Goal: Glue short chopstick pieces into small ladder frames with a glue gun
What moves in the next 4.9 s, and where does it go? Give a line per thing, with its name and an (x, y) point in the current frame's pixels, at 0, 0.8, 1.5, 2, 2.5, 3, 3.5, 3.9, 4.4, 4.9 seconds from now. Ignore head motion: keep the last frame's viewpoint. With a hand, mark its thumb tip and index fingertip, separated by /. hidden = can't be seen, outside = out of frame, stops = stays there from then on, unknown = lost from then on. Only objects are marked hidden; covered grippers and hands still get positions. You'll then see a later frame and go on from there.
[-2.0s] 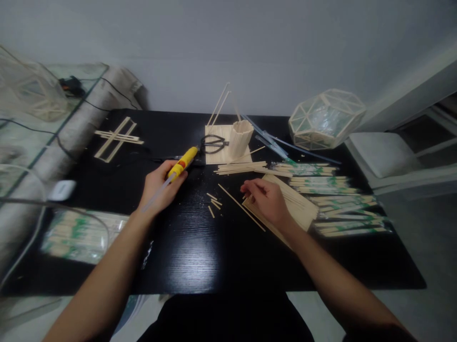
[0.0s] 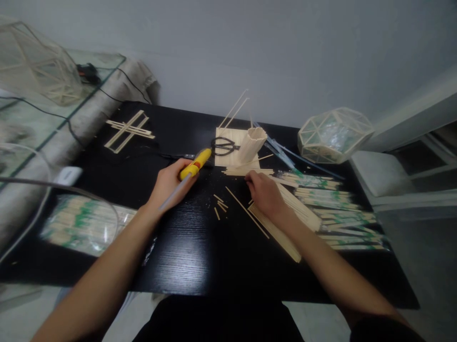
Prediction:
right hand: (251, 181)/(245, 182) (252, 181)/(246, 182) (255, 184)/(247, 183) (260, 186)/(251, 185) stops

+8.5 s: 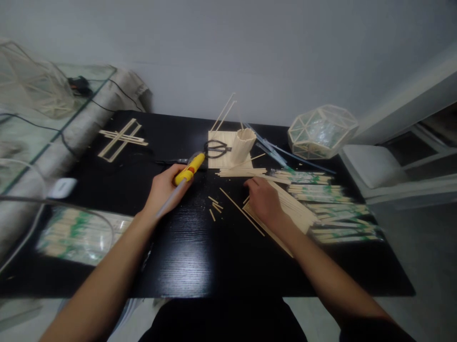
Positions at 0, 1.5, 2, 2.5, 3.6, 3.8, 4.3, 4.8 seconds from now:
long wooden chopstick: hidden (240, 174) (240, 196) (252, 206) (255, 189) (250, 188) (241, 189) (242, 187)
short chopstick piece: (246, 199) (246, 199) (246, 199) (246, 199) (244, 195) (236, 202) (234, 199) (234, 193)
right hand: (253, 188)/(244, 188) (236, 181)/(230, 182) (237, 184)/(237, 182) (250, 195)/(251, 176) (242, 200)/(245, 194) (245, 198)/(241, 196) (239, 202)/(232, 196) (240, 194)/(232, 195)

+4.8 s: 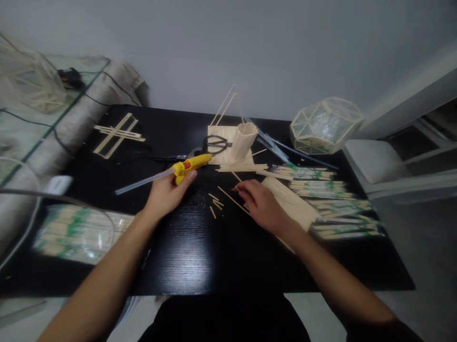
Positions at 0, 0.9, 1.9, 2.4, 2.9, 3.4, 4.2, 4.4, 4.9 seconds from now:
yellow glue gun: (191, 166) (192, 168) (204, 176) (199, 174) (201, 175) (194, 173) (199, 178) stops
long wooden chopstick: (243, 183) (256, 202) (237, 219) (229, 226) (228, 229) (240, 209) stops
left hand: (195, 173)/(192, 172) (195, 176)/(191, 182) (217, 191)/(209, 186) (218, 193)/(209, 184) (218, 190)/(211, 185) (201, 177)/(203, 188) (208, 183)/(201, 198) stops
right hand: (241, 191)/(233, 192) (241, 194)/(241, 177) (222, 210)/(219, 211) (223, 206)/(215, 215) (219, 214)/(219, 220) (239, 192)/(234, 197) (239, 195)/(232, 196) stops

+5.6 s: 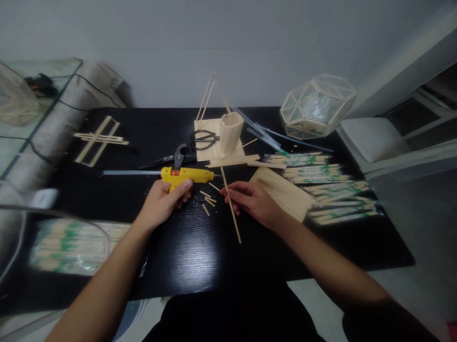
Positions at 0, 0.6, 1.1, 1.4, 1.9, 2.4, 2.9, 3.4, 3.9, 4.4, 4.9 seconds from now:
yellow glue gun: (184, 177) (182, 175) (181, 174) (180, 174) (162, 163) (172, 165) (179, 167) (180, 164) (178, 167) stops
short chopstick piece: hidden hidden hidden hidden hidden (231, 200) (226, 200) (225, 200) (224, 200) (222, 200) (211, 188)
left hand: (192, 180)/(187, 198) (190, 180)/(185, 198) (189, 178)/(185, 196) (187, 178)/(184, 195) (171, 168)/(171, 173) (169, 179)/(167, 165) (170, 181)/(172, 164) (187, 178)/(186, 170) (223, 210)/(223, 193) (221, 206)/(220, 194) (211, 195)/(206, 181)
right hand: (226, 192)/(221, 193) (225, 193)/(221, 195) (225, 194)/(220, 196) (225, 194)/(220, 196) (224, 195)/(220, 198) (231, 186)/(230, 196) (228, 186)/(228, 195) (228, 185)/(229, 194) (226, 187)/(228, 193) (225, 187)/(228, 195) (220, 198)/(217, 198)

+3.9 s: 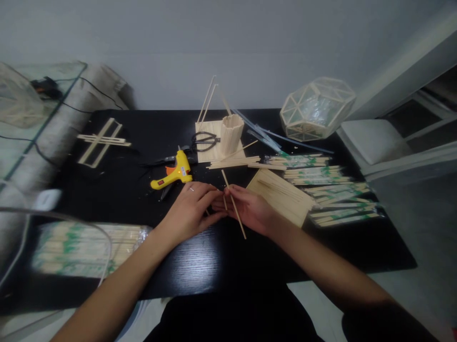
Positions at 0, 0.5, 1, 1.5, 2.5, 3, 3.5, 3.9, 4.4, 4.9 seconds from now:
long wooden chopstick: (234, 204) (233, 205) (225, 208) (223, 214) (222, 218) (223, 220) (230, 219) (227, 233) (217, 229) (217, 230)
short chopstick piece: (225, 201) (223, 201) (211, 189) (212, 191) (212, 191) (212, 192) (213, 194) (214, 234) (203, 236) (195, 238)
left hand: (224, 211)/(224, 194) (221, 207)/(220, 195) (211, 196)/(206, 182) (212, 198)/(209, 183) (212, 199)/(210, 183) (213, 201)/(209, 185) (209, 206)/(203, 183) (199, 234)/(203, 232) (189, 241)/(194, 239) (185, 243)/(190, 239)
right hand: (226, 188)/(229, 195) (226, 189)/(228, 197) (221, 199)/(218, 200) (218, 204)/(214, 203) (217, 206)/(215, 206) (216, 209)/(214, 208) (220, 209)/(217, 207) (229, 231)/(227, 237) (222, 230)/(214, 235) (212, 233)/(204, 237)

